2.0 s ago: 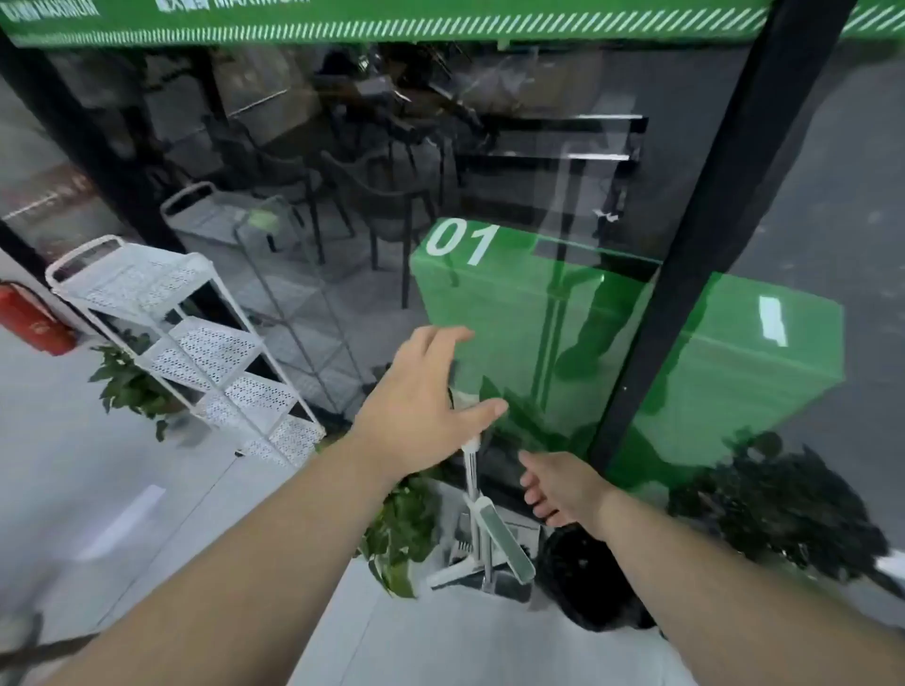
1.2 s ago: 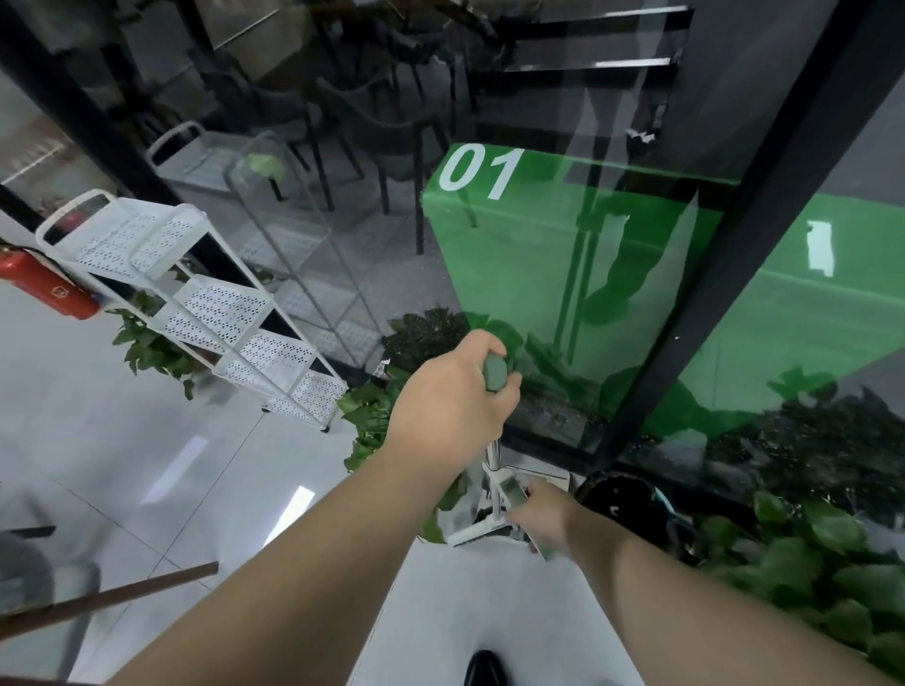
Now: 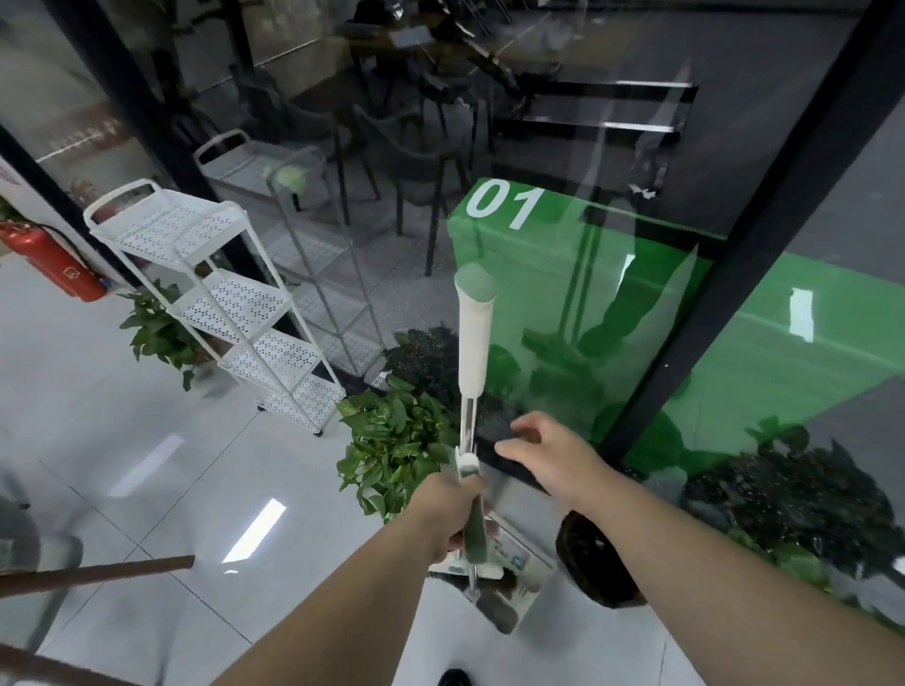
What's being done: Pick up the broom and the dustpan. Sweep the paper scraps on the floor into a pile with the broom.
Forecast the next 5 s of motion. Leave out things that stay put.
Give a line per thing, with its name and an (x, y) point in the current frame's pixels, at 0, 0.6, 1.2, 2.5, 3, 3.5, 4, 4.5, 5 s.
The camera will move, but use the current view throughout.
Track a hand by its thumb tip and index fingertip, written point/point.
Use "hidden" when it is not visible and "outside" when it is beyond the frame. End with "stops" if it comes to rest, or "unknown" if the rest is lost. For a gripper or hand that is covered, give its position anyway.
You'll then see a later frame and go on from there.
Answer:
white and green broom: (468, 424) (484, 445) (519, 448) outside outside outside hidden outside outside
white and green long-handled dustpan: (498, 569) (479, 612) (395, 570) (516, 647) outside outside hidden hidden outside
left hand: (482, 484)/(479, 500) (440, 499)/(430, 500) (379, 482)/(370, 483) (500, 569)/(484, 588) outside outside unknown
right hand: (494, 442)/(505, 432) (456, 398)/(484, 417) (483, 363)/(500, 401) outside outside unknown

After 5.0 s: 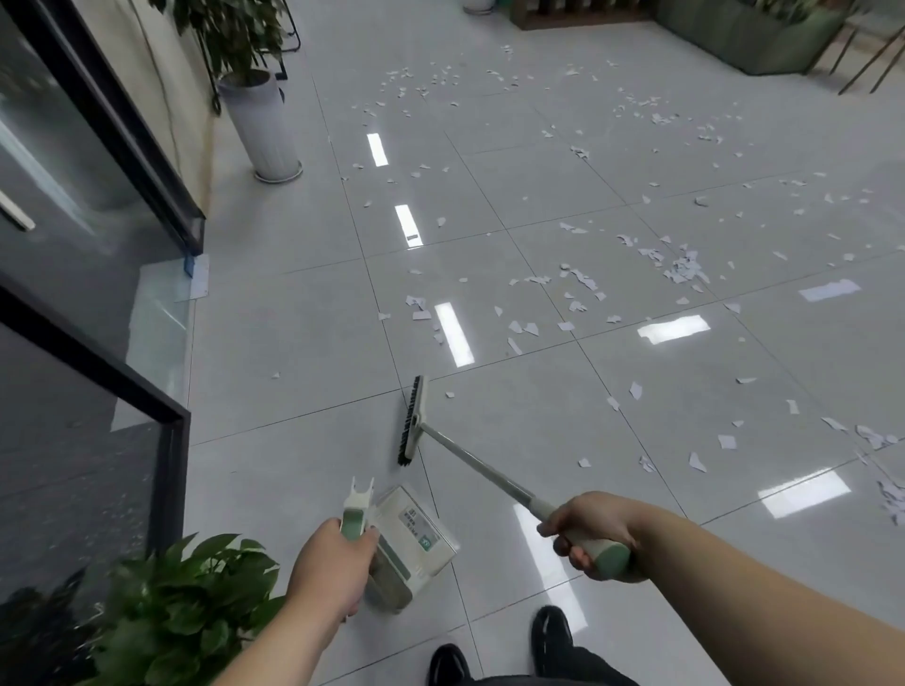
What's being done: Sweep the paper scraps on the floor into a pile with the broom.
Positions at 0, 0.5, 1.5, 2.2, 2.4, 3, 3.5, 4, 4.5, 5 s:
white and green broom: (495, 477) (463, 395) (553, 272) (269, 280) (270, 285) (400, 224) (392, 191) (491, 187) (484, 158) (499, 209)
white and green long-handled dustpan: (403, 546) (418, 478) (471, 330) (259, 323) (225, 317) (290, 270) (360, 219) (388, 194) (415, 188) (380, 212)
left hand: (369, 524)/(365, 545) (356, 475)/(358, 495) (410, 333)/(407, 345) (212, 342)/(217, 349) (189, 336)/(192, 337) (245, 275)/(249, 277) (307, 219)/(311, 222) (358, 188)/(360, 190) (366, 182)/(366, 184) (344, 204)/(343, 205)
right hand: (547, 539)/(549, 542) (507, 430)/(514, 439) (590, 287)/(595, 294) (300, 287)/(307, 293) (296, 286)/(308, 298) (420, 235)/(425, 243) (413, 198)/(419, 211) (521, 187)/(528, 196) (511, 165)/(515, 174) (524, 213)/(533, 224)

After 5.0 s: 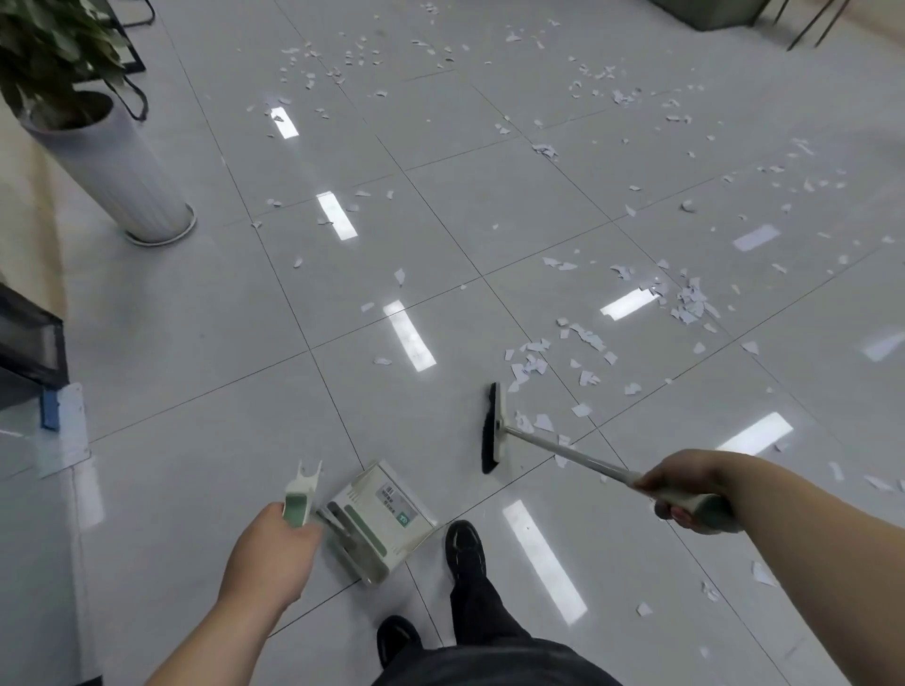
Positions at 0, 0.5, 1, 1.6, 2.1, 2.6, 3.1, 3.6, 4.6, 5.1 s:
white and green broom: (577, 457) (552, 442) (380, 335) (540, 283) (575, 243) (364, 177) (351, 181) (376, 151) (327, 116) (307, 61)
white and green long-handled dustpan: (376, 522) (344, 524) (315, 423) (395, 300) (450, 260) (328, 223) (221, 197) (238, 180) (244, 125) (270, 93)
left hand: (302, 532)/(302, 536) (254, 535)/(250, 542) (231, 461)/(226, 468) (350, 305)/(351, 307) (376, 253)/(379, 256) (252, 223)/(254, 226) (184, 202)/(188, 203) (176, 185)/(179, 185) (202, 121)/(205, 124) (211, 91)/(213, 93)
right hand: (639, 490)/(653, 502) (599, 474)/(607, 483) (417, 352)/(424, 360) (580, 298)/(585, 311) (607, 260)/(610, 272) (395, 195)/(399, 202) (384, 183)/(390, 194) (393, 151)/(398, 160) (356, 115)/(364, 130) (342, 61)/(343, 77)

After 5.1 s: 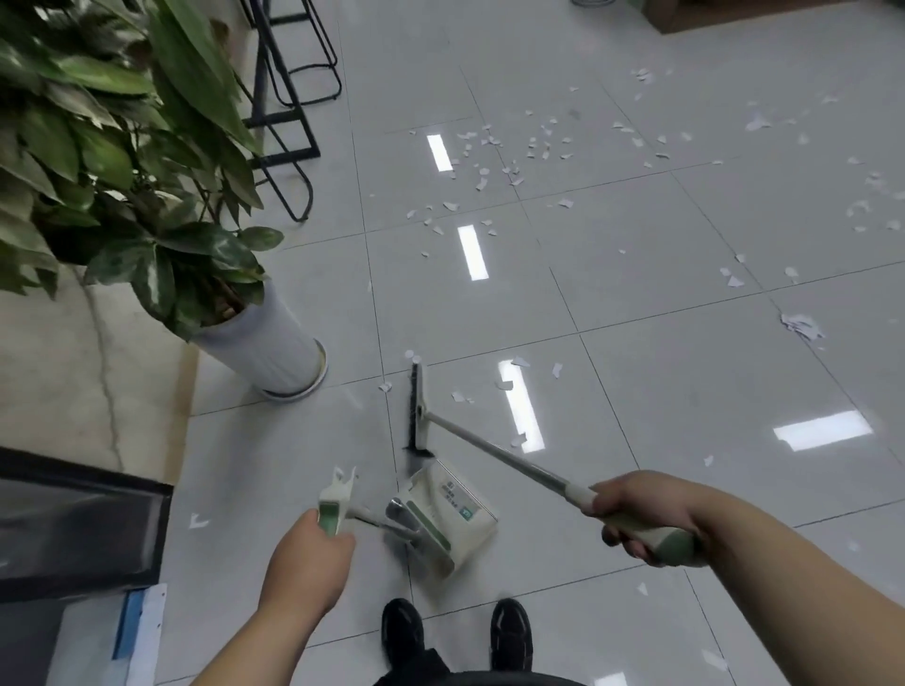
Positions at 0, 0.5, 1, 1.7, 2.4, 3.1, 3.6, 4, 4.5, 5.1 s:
white and green broom: (516, 461) (382, 389) (470, 401) (489, 409) (599, 529) (889, 674) (747, 497) (613, 371) (740, 428) outside
white and green long-handled dustpan: (437, 518) (347, 458) (330, 403) (363, 428) (390, 559) (653, 571) (637, 507) (548, 384) (610, 392) (851, 517)
left hand: (336, 539)/(339, 539) (261, 481)/(263, 481) (280, 412)/(280, 413) (276, 419)/(277, 420) (333, 545)/(333, 549) (556, 519)/(555, 521) (536, 442)/(532, 444) (486, 362)/(487, 364) (559, 365)/(559, 366) (759, 448)/(760, 452)
right hand: (592, 513)/(583, 515) (413, 416)/(419, 423) (498, 443)/(504, 459) (529, 463)/(534, 477) (670, 589)/(677, 602) outside (792, 580)/(781, 591) (639, 410)/(636, 425) (780, 484)/(774, 505) outside

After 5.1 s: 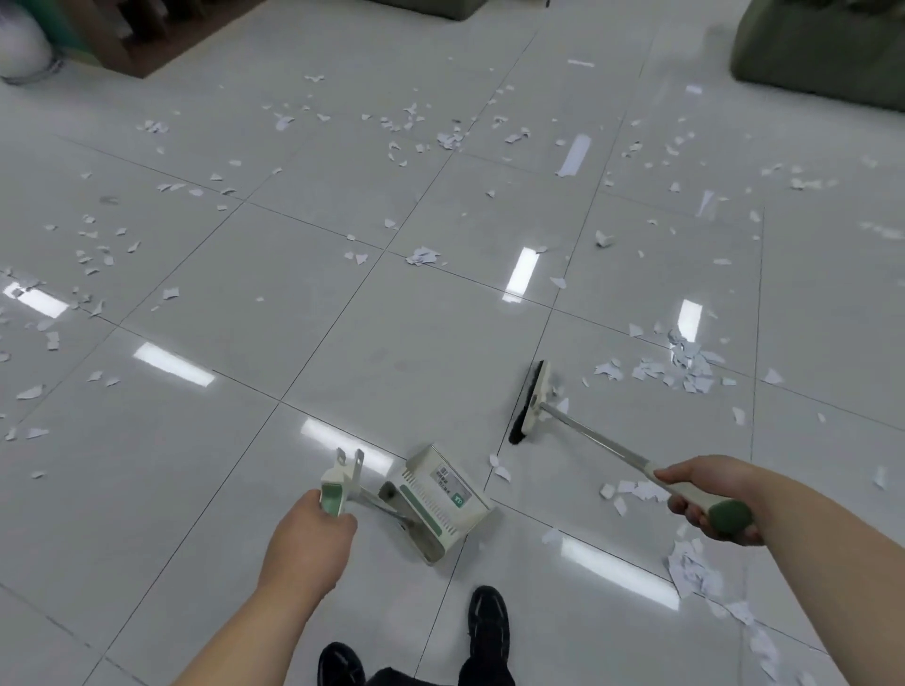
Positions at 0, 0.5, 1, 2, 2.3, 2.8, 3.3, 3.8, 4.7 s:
white and green broom: (608, 444) (545, 463) (613, 554) outside outside outside outside outside outside
white and green long-handled dustpan: (431, 502) (436, 543) (374, 646) outside outside outside outside outside outside
left hand: (334, 523)/(338, 524) (311, 564)/(318, 560) (298, 646)/(301, 656) outside outside outside unknown
right hand: (657, 485)/(669, 500) (612, 505)/(618, 516) (707, 607)/(713, 614) outside outside outside outside outside outside

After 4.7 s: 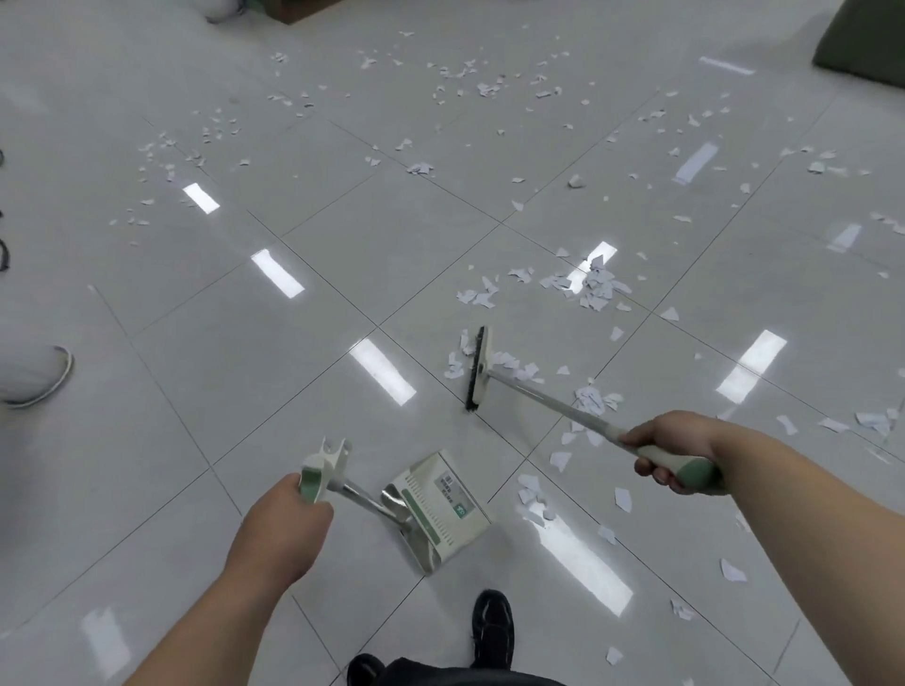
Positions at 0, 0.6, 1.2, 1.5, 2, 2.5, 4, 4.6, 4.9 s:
white and green broom: (563, 409) (540, 396) (624, 416) (513, 334) (244, 239) (132, 180) outside outside (31, 56)
white and green long-handled dustpan: (431, 512) (436, 464) (465, 434) (395, 390) (179, 292) (73, 224) outside outside outside
left hand: (312, 508)/(321, 502) (330, 474)/(332, 475) (354, 417)/(361, 416) (286, 387)/(290, 386) (92, 314)/(103, 312) (16, 242)/(21, 241) outside outside outside
right hand: (626, 444)/(630, 453) (559, 426)/(563, 433) (653, 455)/(652, 466) (543, 369)/(545, 381) (272, 253)/(277, 256) (170, 193)/(173, 196) outside (17, 60)/(23, 65) (51, 40)/(57, 47)

